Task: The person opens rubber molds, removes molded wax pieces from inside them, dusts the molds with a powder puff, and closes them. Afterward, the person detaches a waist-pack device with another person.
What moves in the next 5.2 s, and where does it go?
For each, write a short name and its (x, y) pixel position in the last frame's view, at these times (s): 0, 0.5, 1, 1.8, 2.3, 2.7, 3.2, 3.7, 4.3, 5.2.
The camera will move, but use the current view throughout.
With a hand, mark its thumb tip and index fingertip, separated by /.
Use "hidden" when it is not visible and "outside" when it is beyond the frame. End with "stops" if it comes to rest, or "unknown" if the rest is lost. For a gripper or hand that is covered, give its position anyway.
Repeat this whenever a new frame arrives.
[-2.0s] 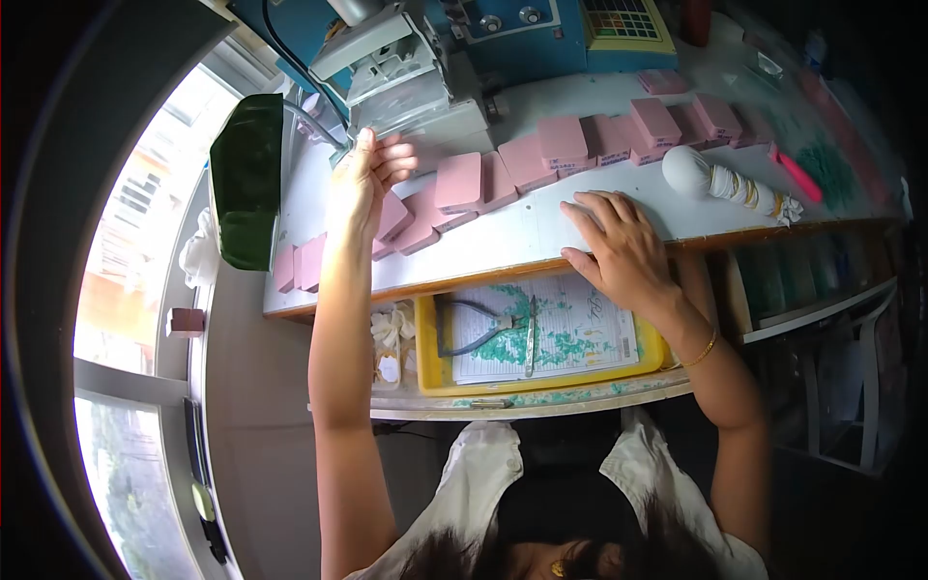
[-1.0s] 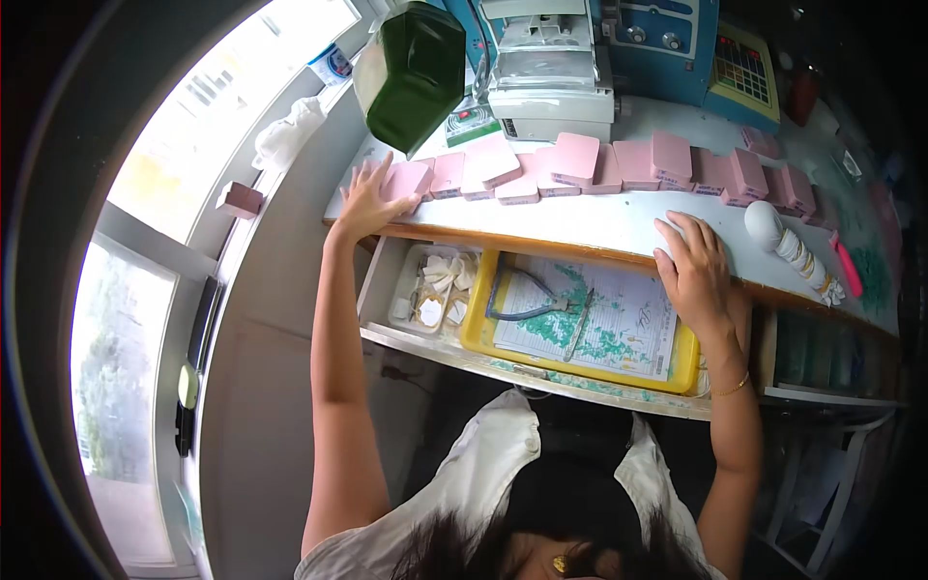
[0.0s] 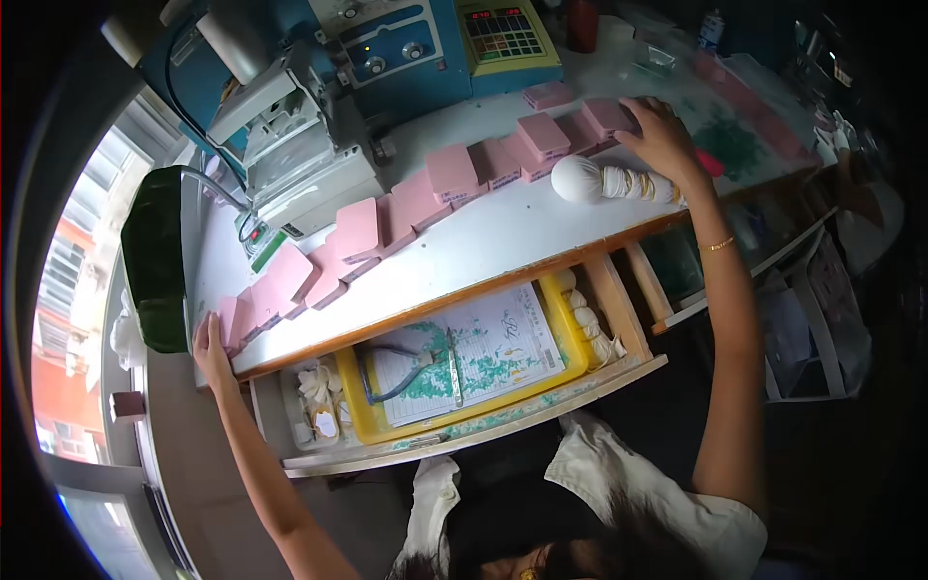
pink rubber mold half with yellow two-lobed cavity: hidden hidden hidden hidden (542, 151) (389, 266) (379, 297) (412, 307) (419, 351) (433, 364)
pink rubber mold half with yellow patch: hidden hidden hidden hidden (543, 169) (453, 263) (467, 238) stops
green two-lobed wax piece: hidden hidden hidden hidden hidden hidden (374, 292) (418, 306) (419, 353) (424, 367)
left hand: (212, 316)/(212, 312) (246, 295)/(229, 282) (342, 298)/(299, 257) unknown
right hand: (620, 132)/(624, 103) (660, 119)/(658, 100) (669, 86)/(686, 79) (669, 123)/(683, 114) (576, 187)/(598, 172) (473, 288)/(441, 237) (459, 287)/(444, 252) (457, 311)/(440, 297) (443, 352)/(446, 345) (434, 358)/(454, 362)

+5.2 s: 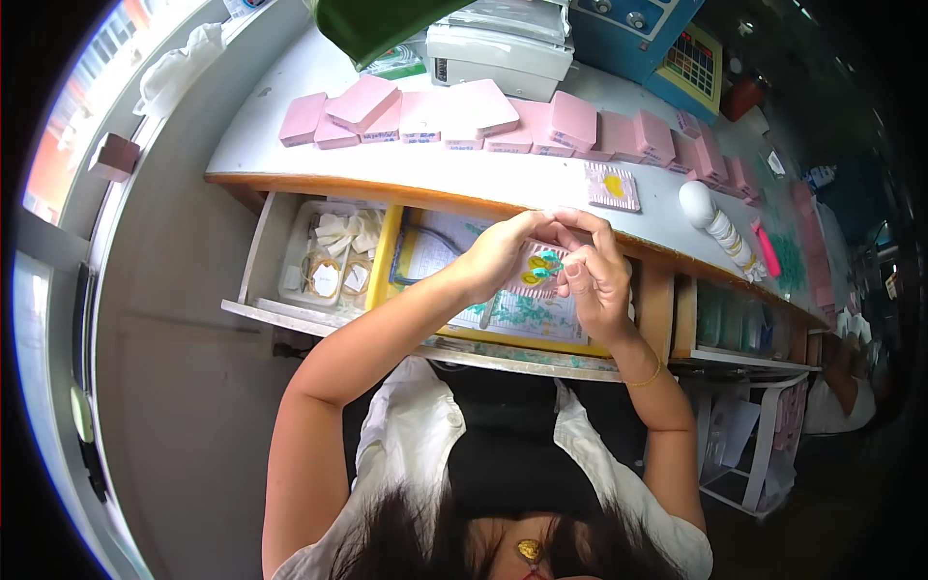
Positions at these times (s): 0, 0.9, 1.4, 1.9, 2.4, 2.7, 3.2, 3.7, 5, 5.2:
pink rubber mold half with yellow two-lobed cavity: (535, 270) (545, 297) (469, 164) (551, 282) (532, 276) (537, 177) (538, 217) (544, 239) (560, 159) (582, 165)
pink rubber mold half with yellow patch: (612, 187) (612, 187) (612, 187) (612, 187) (612, 187) (612, 187) (612, 187) (612, 187) (584, 198) (613, 184)
green two-lobed wax piece: (542, 267) (728, 291) hidden hidden hidden hidden hidden hidden hidden hidden
white cloth powder puff with wrapped handle: (718, 226) (718, 226) (716, 222) (775, 293) (577, 286) (725, 212) (546, 263) (684, 236) (693, 210) (693, 210)
left hand: (549, 211)/(576, 245) (555, 301)/(580, 273) (476, 160)/(516, 121) (567, 225)/(588, 274) (558, 238)/(573, 268) (556, 187)/(561, 161) (491, 214)/(539, 197) (541, 189)/(588, 210) (558, 168)/(569, 143) (605, 200)/(599, 149)
right hand: (572, 263)/(567, 278) (736, 302)/(729, 303) (752, 264)/(760, 256) (757, 302)/(755, 268) (599, 328)/(626, 297) (689, 238)/(711, 198) (555, 301)/(571, 234) (662, 295)/(707, 219) (588, 214)/(600, 203) (632, 192)/(645, 183)

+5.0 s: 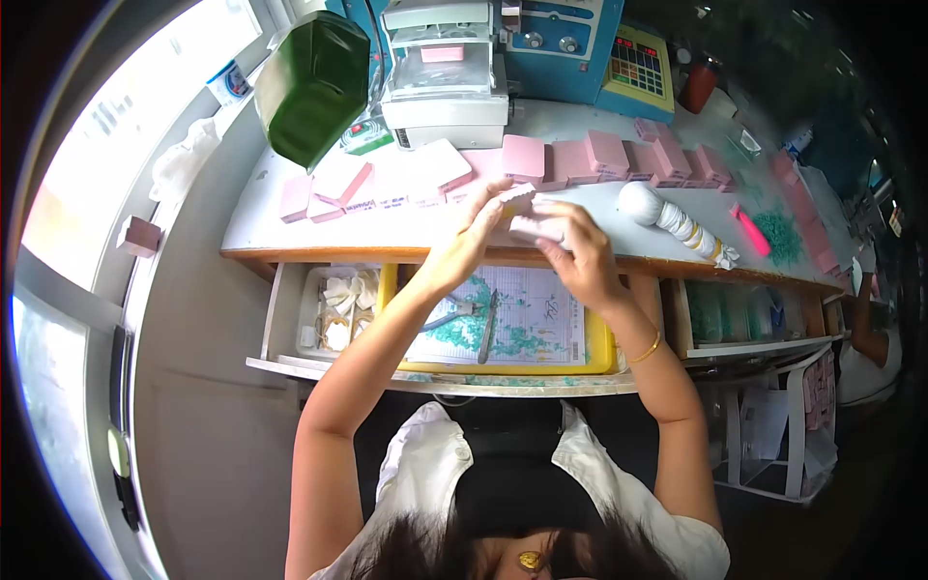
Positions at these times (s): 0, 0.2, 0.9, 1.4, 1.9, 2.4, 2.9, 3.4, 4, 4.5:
pink rubber mold half with yellow two-lobed cavity: (513, 199) (533, 199) (540, 216) (528, 218) stops
pink rubber mold half with yellow patch: (538, 229) (566, 210) (568, 228) (561, 227) (561, 227) (561, 227) (561, 227) (561, 227) (561, 227) (567, 203)
clear plastic plate: (442, 75) (442, 75) (442, 75) (444, 81) (344, 209) (221, 262) (369, 312) (426, 291) (429, 287) (467, 315)
pink rubber mold block: (442, 54) (442, 54) (442, 54) (440, 58) (363, 164) (264, 205) stops
left hand: (505, 208)/(515, 182) (554, 227)/(541, 181) (553, 223)/(545, 194) (398, 86)/(422, 99) (259, 236)/(285, 253) (184, 284)/(201, 307) (341, 337)/(355, 302) (395, 312)/(423, 285) (399, 342)/(433, 291) (440, 371)/(478, 329)
right hand: (541, 243)/(551, 230) (583, 213)/(597, 201) (635, 92)/(653, 53) (643, 91)/(642, 52) (643, 86)/(640, 51) (643, 84)/(639, 48) (640, 89)/(642, 49) (639, 88)/(643, 49) (620, 97)/(620, 57) (571, 236)/(576, 204)

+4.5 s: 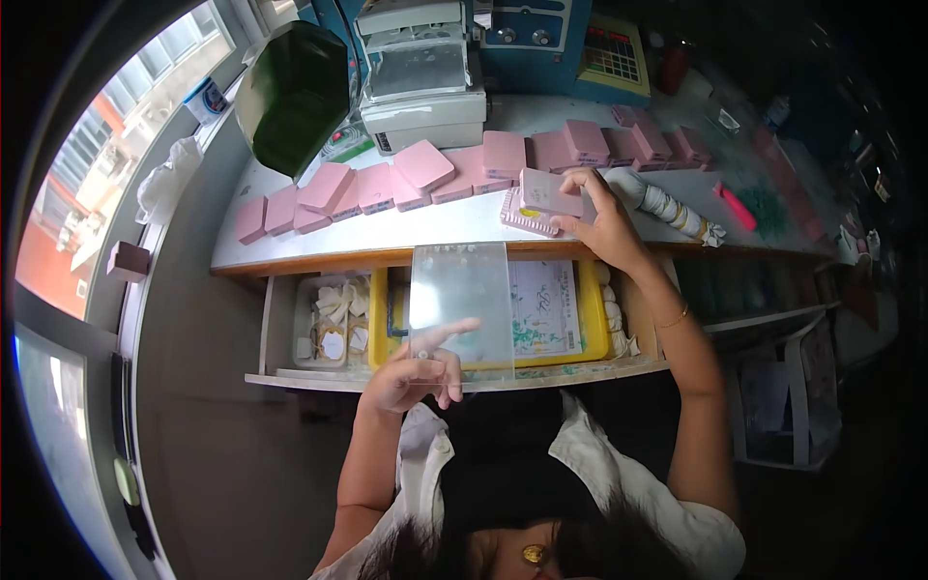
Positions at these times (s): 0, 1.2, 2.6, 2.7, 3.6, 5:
pink rubber mold half with yellow two-lobed cavity: (523, 215) (508, 256) (518, 294) (510, 272) (411, 69) hidden
pink rubber mold half with yellow patch: (551, 193) (508, 244) (520, 281) (516, 269) (418, 55) hidden
clear plastic plate: (461, 312) (502, 305) (485, 297) (490, 296) (418, 92) hidden
left hand: (439, 369)/(474, 324) (487, 351)/(508, 334) (471, 349)/(488, 332) (477, 359)/(497, 341) (382, 104)/(412, 105) (432, 143)/(405, 95)
right hand: (558, 225)/(560, 193) (516, 285)/(522, 236) (514, 312)/(520, 298) (511, 302)/(518, 263) (531, 229)/(528, 206) (687, 147)/(700, 142)

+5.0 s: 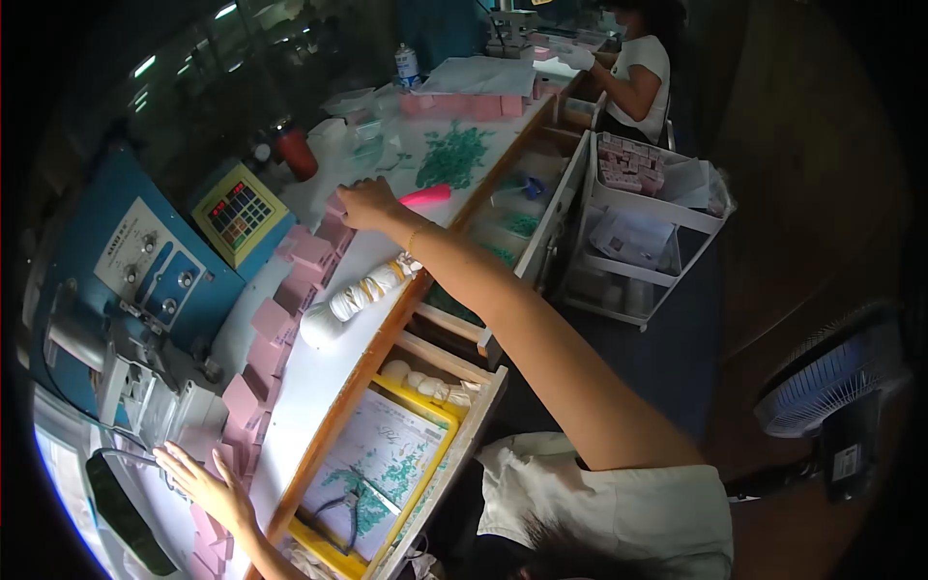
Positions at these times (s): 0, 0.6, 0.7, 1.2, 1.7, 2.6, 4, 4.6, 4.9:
pink rubber mold half with ridged edges: (339, 213) (307, 430) (308, 433) (302, 437) (297, 430) (289, 486) (309, 496) (305, 510) (300, 508)
pink rubber mold half with patterned cavity: (339, 203) (302, 411) (301, 410) (296, 414) (279, 387) (298, 404) stops
green wax ring piece: hidden hidden hidden hidden (295, 430) (294, 484) (308, 501) (309, 489) (308, 483)
left hand: (208, 448)/(165, 443) (317, 449)/(284, 425) (312, 454)/(284, 431) (318, 478)/(302, 444) (324, 474)/(301, 441) (323, 488)/(329, 479) (266, 482)/(304, 477) (326, 509)/(302, 473) (319, 505)/(298, 470)
right hand: (342, 214)/(349, 194) (290, 398)/(288, 386) (293, 399)/(277, 385) (302, 432)/(298, 419) (274, 384)/(277, 373) (322, 476)/(302, 473) (312, 501)/(315, 500) (322, 470)/(305, 479) (322, 464)/(309, 470)

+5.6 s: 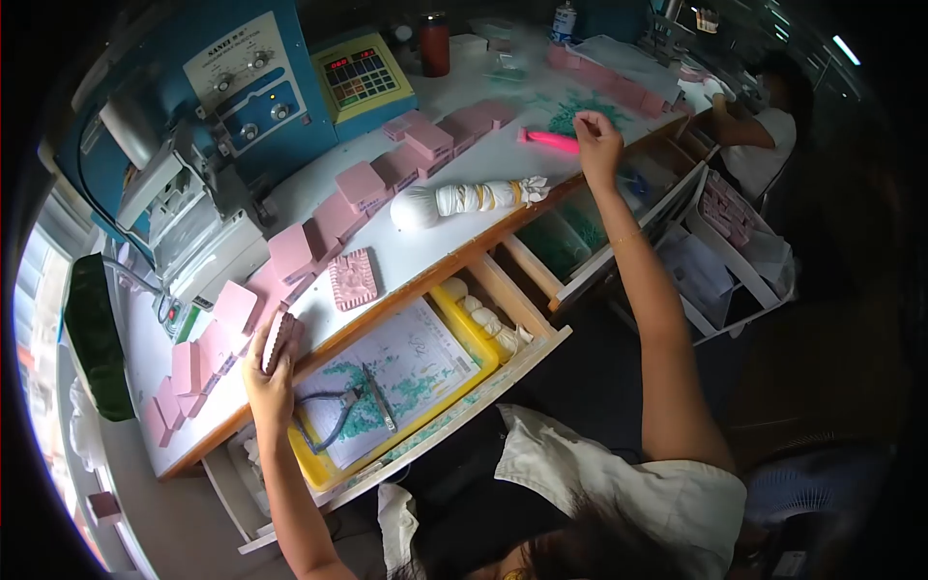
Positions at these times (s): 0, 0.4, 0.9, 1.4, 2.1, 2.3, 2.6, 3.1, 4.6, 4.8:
pink rubber mold half with ridged edges: (280, 342) (274, 340) (255, 326) (261, 332) (281, 347) stops
small black device with white label: hidden hidden hidden hidden hidden hidden hidden (525, 454) (561, 452) (572, 424)
left hand: (291, 346)/(281, 314) (284, 341)/(267, 306) (269, 328)/(251, 305) (266, 337)/(257, 316) (508, 455)/(524, 442) (523, 444)/(535, 441) (448, 478)/(451, 474) (496, 456)/(511, 442) (563, 448)/(558, 421) (566, 404)/(559, 391)
right hand: (575, 121)/(577, 117) (521, 240)/(509, 236) (597, 471)/(593, 460) (574, 462)/(572, 452) (572, 447)/(565, 442) (563, 450)/(560, 447) (573, 467)/(574, 465) (578, 486)/(580, 483) (591, 474)/(590, 469) (608, 434)/(611, 438)

